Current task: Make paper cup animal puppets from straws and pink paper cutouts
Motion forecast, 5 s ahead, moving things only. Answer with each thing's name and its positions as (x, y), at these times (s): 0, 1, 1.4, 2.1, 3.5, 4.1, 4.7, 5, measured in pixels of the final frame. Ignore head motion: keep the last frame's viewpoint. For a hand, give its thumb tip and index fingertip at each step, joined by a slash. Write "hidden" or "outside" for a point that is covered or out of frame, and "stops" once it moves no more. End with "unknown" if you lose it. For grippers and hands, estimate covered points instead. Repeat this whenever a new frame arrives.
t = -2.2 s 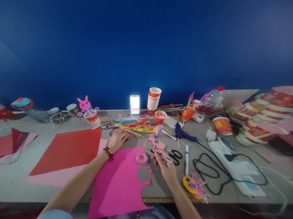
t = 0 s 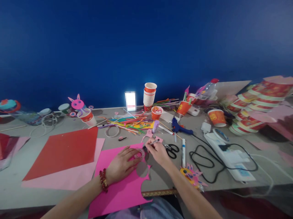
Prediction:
black and white pen: (151, 143) (155, 167) (149, 168) (160, 157) (156, 170) (150, 161) (149, 149) (131, 144)
left hand: (137, 165)/(143, 159) (133, 163)/(144, 158) (134, 162)/(144, 158) (134, 163)/(144, 158) (136, 160)/(143, 159) (138, 168)/(144, 158) (137, 174)/(142, 166) (140, 173)/(142, 164)
right hand: (147, 144)/(148, 149) (151, 165)/(148, 168) (145, 166)/(142, 169) (155, 155)/(153, 157) (150, 165)/(146, 163) (149, 161)/(141, 151) (141, 148)/(137, 146) (129, 147)/(130, 151)

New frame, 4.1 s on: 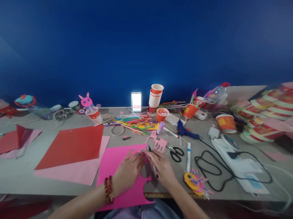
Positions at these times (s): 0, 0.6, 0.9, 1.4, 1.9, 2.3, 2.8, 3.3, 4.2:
black and white pen: (153, 162) (153, 150) (134, 143) (133, 146) (131, 148) (131, 145) (136, 139) (143, 140) (166, 156)
left hand: (141, 168)/(147, 159) (139, 174)/(145, 166) (143, 173)/(145, 165) (146, 174)/(147, 165) (146, 175)/(147, 163) (145, 174)/(147, 164) (146, 175)/(147, 163) (147, 175)/(146, 160) (139, 167)/(146, 159)
right hand: (152, 162)/(144, 152) (145, 149)/(141, 146) (133, 146)/(133, 151) (132, 150)/(134, 155) (131, 152)/(134, 157) (131, 149)/(133, 153) (135, 143)/(137, 148) (141, 142)/(141, 146) (159, 152)/(154, 149)

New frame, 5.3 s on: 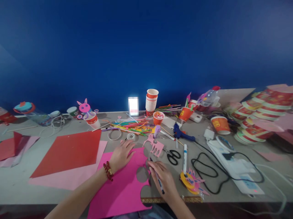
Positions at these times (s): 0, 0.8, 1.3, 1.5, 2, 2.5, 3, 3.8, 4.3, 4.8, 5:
magenta paper sheet: (119, 182) (120, 181) (124, 180) (126, 182) (122, 183) stops
black and white pen: (157, 176) (148, 150) (142, 142) (142, 142) (142, 142) (146, 142) (146, 145) (143, 146) (142, 147) (140, 144) (139, 144)
black pen cap: hidden hidden hidden hidden hidden hidden (137, 147) (132, 143) (132, 144) (128, 139) (127, 138)
left hand: (133, 151)/(136, 145) (126, 154)/(126, 150) (125, 152)/(128, 148) (125, 143)/(126, 144) (129, 141)/(130, 142) (125, 138)/(124, 137) (137, 148)/(138, 147) (133, 144)/(134, 142) (135, 147)/(136, 143) (130, 139)/(129, 137) (130, 138)/(129, 133)
right hand: (152, 169)/(146, 163) (154, 151)/(145, 140) (146, 168)/(143, 161) (153, 173)/(148, 169) (148, 162)/(146, 163) (145, 147)/(144, 147) (148, 146)/(147, 142) (144, 148)/(140, 146) (141, 149)/(139, 148) (143, 145)/(138, 143) (144, 146)/(138, 143)

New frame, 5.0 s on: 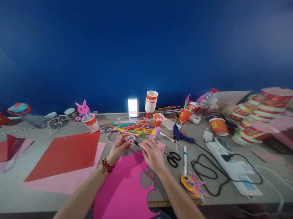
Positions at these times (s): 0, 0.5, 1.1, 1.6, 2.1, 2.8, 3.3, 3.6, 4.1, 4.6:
black and white pen: (140, 146) (140, 146) (139, 146) (139, 146) (138, 144) (136, 149) (132, 146) stops
black pen cap: (127, 141) (127, 141) (127, 142) (128, 139) (129, 138) (128, 146) (125, 145) stops
small round pink and blue cutout: (131, 141) (130, 141) (130, 143) (130, 145) hidden hidden hidden hidden (145, 158) (171, 156)
left hand: (131, 141)/(129, 135) (130, 141)/(130, 135) (131, 143)/(132, 137) (131, 145)/(133, 137) (129, 140)/(128, 135) (129, 147)/(133, 139) (125, 144)/(127, 138) (133, 145)/(132, 144) (137, 154)/(139, 151) (139, 160)/(140, 163)
right hand: (144, 148)/(138, 145) (144, 148)/(137, 146) (141, 148)/(135, 142) (141, 148)/(137, 142) (141, 147)/(137, 143) (139, 150)/(136, 149) (138, 150)/(136, 150) (142, 147)/(140, 144) (148, 156)/(149, 161) (172, 153)/(175, 158)

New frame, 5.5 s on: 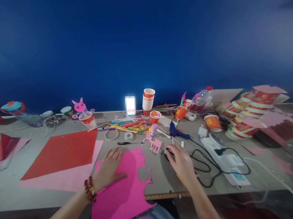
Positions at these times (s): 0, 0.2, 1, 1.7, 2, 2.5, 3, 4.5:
magenta paper sheet: (121, 182) (119, 182) (119, 179) (122, 173) (122, 173) (122, 173) (122, 173) (116, 175)
black-handled scissors: (167, 153) (168, 153) (170, 157) (163, 159) (157, 160) (176, 151) (171, 155) (161, 163)
small round pink and blue cutout: (167, 152) (167, 152) (170, 157) (163, 159) (154, 160) (175, 151) (169, 157) hidden
left hand: (127, 172)/(127, 152) (123, 174)/(126, 154) (123, 169)/(126, 153) (141, 160)/(145, 157) (153, 159)/(156, 159) (158, 158)/(161, 159) (166, 156)/(166, 155) (125, 212)/(137, 181)
right hand: (168, 151)/(165, 148) (154, 161)/(150, 156) (175, 159)/(176, 160) (173, 163)/(170, 161) (165, 163)/(161, 164) (183, 157)/(183, 156) (178, 161)/(175, 162) (164, 177)/(158, 169)

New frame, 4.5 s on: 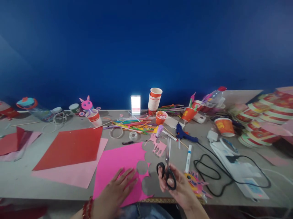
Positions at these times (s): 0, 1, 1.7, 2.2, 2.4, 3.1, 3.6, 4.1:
magenta paper sheet: (120, 175) (120, 173) (119, 172) (128, 179) (125, 183) (130, 176) (130, 178) (131, 174)
black-handled scissors: (167, 167) (164, 157) (165, 159) (159, 159) (154, 166) (168, 179) (155, 175) (153, 168)
left hand: (127, 212)/(140, 182) (116, 203)/(126, 204) (80, 167)/(90, 168) (110, 160)/(114, 148) (130, 161)/(132, 146) (130, 146)/(129, 147) (131, 149)/(130, 151) (128, 146)/(125, 148)
right hand: (170, 182)/(164, 173) (151, 163)/(154, 155) (154, 166)/(156, 157) (152, 167)/(155, 160) (150, 170)/(153, 164) (160, 184)/(164, 176) (149, 185)/(158, 187) (149, 175)/(153, 175)

